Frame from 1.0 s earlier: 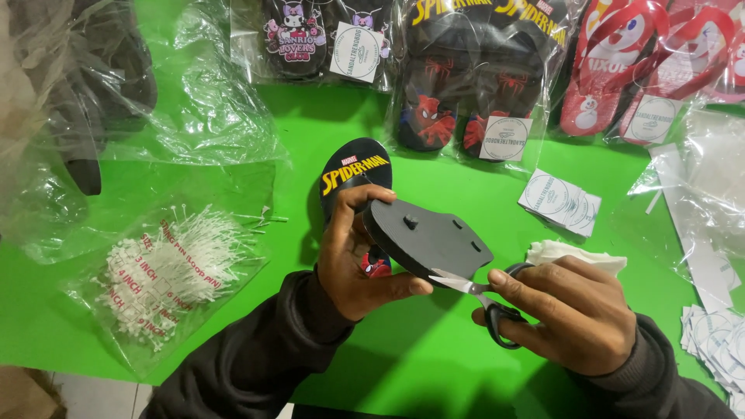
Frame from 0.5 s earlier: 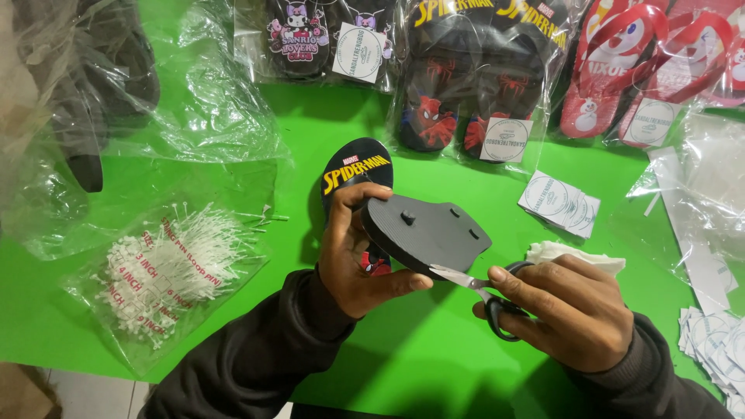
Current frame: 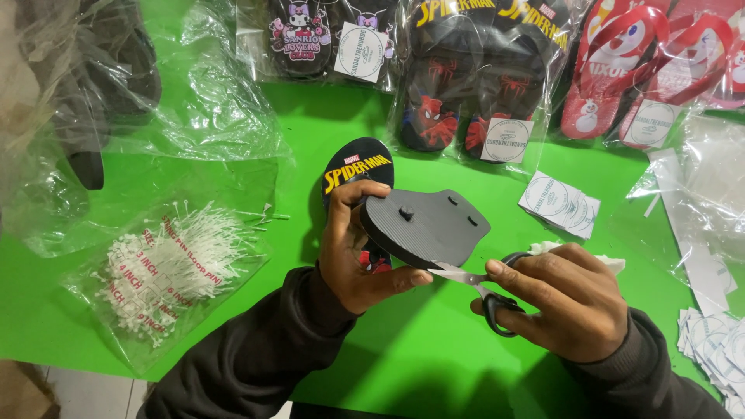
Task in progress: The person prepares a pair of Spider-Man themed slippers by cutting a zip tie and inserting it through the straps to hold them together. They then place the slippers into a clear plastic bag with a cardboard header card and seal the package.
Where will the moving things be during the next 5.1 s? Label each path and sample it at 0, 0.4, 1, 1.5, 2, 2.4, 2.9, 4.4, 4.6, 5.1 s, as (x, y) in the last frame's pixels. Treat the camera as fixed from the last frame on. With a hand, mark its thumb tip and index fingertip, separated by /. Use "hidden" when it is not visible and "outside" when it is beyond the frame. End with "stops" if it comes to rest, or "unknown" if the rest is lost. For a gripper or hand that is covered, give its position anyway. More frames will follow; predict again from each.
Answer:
left hand: (424, 279)/(383, 194) (428, 283)/(384, 197) (428, 283)/(384, 198) (426, 277)/(380, 196) (430, 280)/(384, 199) (429, 279)/(382, 199) (433, 284)/(385, 202) (437, 288)/(387, 209) stops

